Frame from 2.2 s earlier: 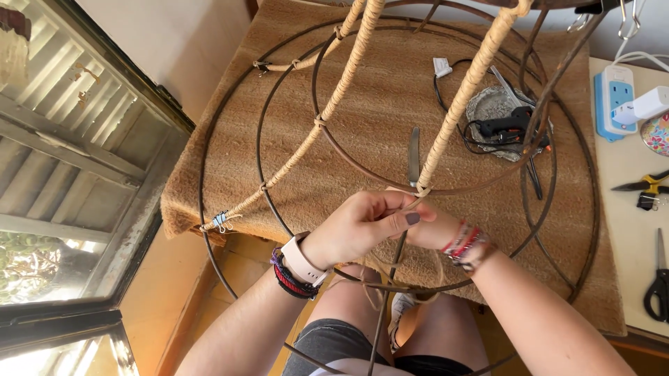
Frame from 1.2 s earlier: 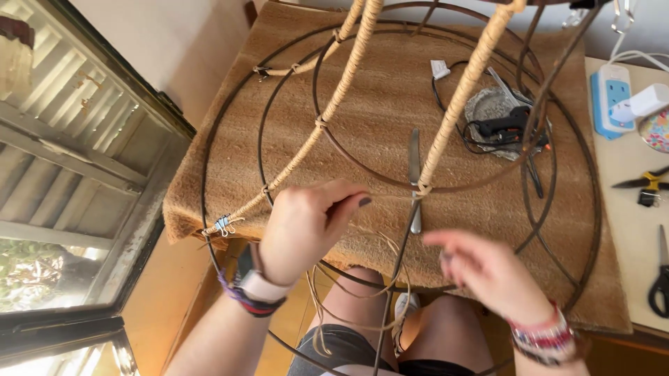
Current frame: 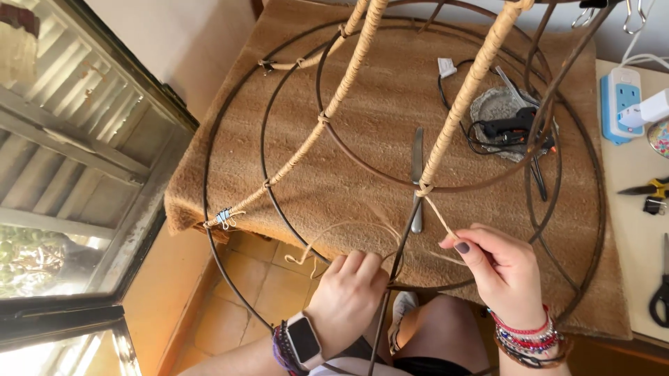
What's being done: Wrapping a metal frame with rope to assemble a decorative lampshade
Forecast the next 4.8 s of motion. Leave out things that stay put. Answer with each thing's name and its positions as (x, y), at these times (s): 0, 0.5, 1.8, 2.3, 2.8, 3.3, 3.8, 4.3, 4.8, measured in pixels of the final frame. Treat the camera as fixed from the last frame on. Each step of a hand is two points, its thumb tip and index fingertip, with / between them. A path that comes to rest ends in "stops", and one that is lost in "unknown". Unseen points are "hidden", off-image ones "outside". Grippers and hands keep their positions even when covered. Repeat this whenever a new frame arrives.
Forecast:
beige rope strand: (439, 222) (435, 221) (392, 236) (424, 241) (410, 246) (408, 250) (414, 250) (392, 243) (441, 228)
left hand: (383, 286)/(382, 286) (320, 239)/(310, 238) (402, 180)/(402, 184) (401, 219)/(428, 217) (415, 218)/(430, 222) (412, 212)/(422, 226) (416, 214)/(426, 228) (376, 192)/(377, 200) (400, 187)/(397, 191)
right hand: (460, 241)/(446, 245) (456, 246)/(441, 248) (445, 202)/(429, 184) (436, 291)/(421, 280) (484, 271)/(453, 256) (421, 276)/(417, 239) (434, 273)/(437, 268) (435, 302)/(406, 281) (473, 253)/(465, 269)

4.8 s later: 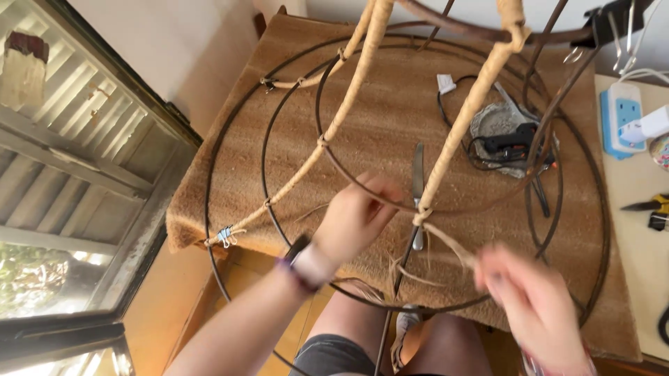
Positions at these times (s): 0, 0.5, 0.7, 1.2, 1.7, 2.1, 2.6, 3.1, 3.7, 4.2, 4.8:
beige rope strand: (444, 245) (424, 266) (423, 273) (413, 253) (424, 248) (414, 266) (402, 260) (415, 263) (424, 277) (427, 282) (420, 272)
left hand: (403, 204)/(399, 208) (423, 246)/(412, 254) (412, 232)/(411, 247) (404, 230)/(409, 229) (404, 227)/(407, 221) (402, 226)/(421, 216) (418, 197)/(409, 199) (418, 200)/(423, 189) (386, 248)/(405, 246) (429, 237)/(431, 253) (417, 250)/(411, 245)
right hand: (477, 272)/(470, 287) (537, 285)/(545, 302) (530, 333)/(514, 336) (417, 259)/(401, 248) (503, 271)/(505, 280) (470, 296)/(465, 283) (446, 216)/(436, 191) (453, 217)/(439, 218) (448, 285)/(436, 272) (504, 321)/(507, 326) (449, 242)/(434, 227)

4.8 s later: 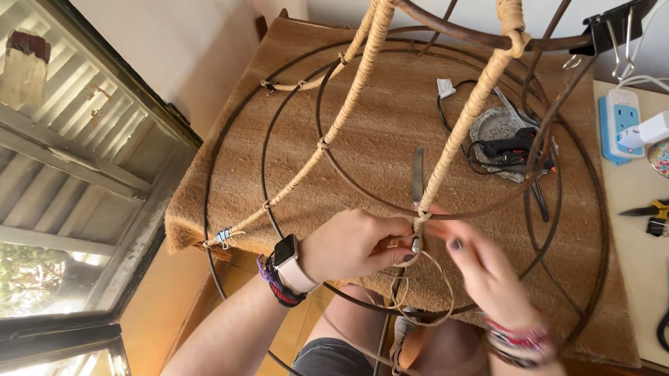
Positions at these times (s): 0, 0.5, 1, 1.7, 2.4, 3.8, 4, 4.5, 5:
beige rope strand: (413, 277) (398, 264) (434, 262) (408, 283) (397, 265) (411, 274) (399, 270) (423, 271) (400, 265)
left hand: (410, 255)/(404, 250) (380, 213)/(385, 219) (392, 207)/(400, 214) (409, 240)/(407, 240) (428, 219)/(417, 216) (385, 261)/(405, 260) (377, 220)/(378, 231) (394, 234)/(402, 241) (370, 236)/(377, 244)
right hand: (443, 248)/(428, 232) (422, 262)/(410, 242) (470, 302)/(452, 302) (485, 299)/(473, 295) (437, 231)/(436, 223) (481, 312)/(457, 304) (454, 242)/(436, 223) (459, 339)/(459, 352) (425, 247)/(413, 230)

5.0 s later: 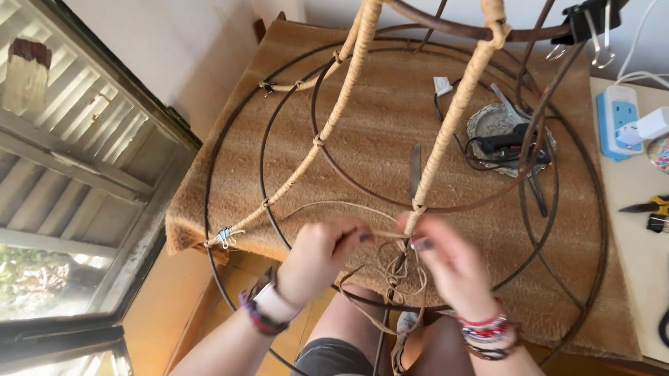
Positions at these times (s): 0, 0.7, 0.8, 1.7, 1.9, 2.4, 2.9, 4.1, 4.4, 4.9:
beige rope strand: (395, 263) (406, 277) (405, 276) (390, 267) (392, 270) (396, 279) (391, 276) (414, 269) (405, 256) (408, 233)
large black binder clip: (592, 21) (592, 21) (592, 21) (592, 21) (592, 21) (592, 21) (592, 21) (592, 21) (592, 21) outside
left hand: (365, 235)/(373, 243) (385, 224)/(395, 227) (387, 246)/(408, 260) (411, 222)/(416, 222) (417, 220)/(425, 222) (411, 261)/(416, 267) (418, 225)/(431, 224) (385, 235)/(381, 253) (386, 234)/(391, 248) (402, 211)/(403, 233)
right hand: (420, 245)/(408, 228) (455, 307)/(441, 308) (415, 335)/(396, 322) (426, 237)/(412, 224) (448, 251)/(442, 264) (396, 351)/(375, 312) (417, 242)/(410, 233) (491, 207)/(498, 189) (508, 115)/(547, 89) (600, 23)/outside

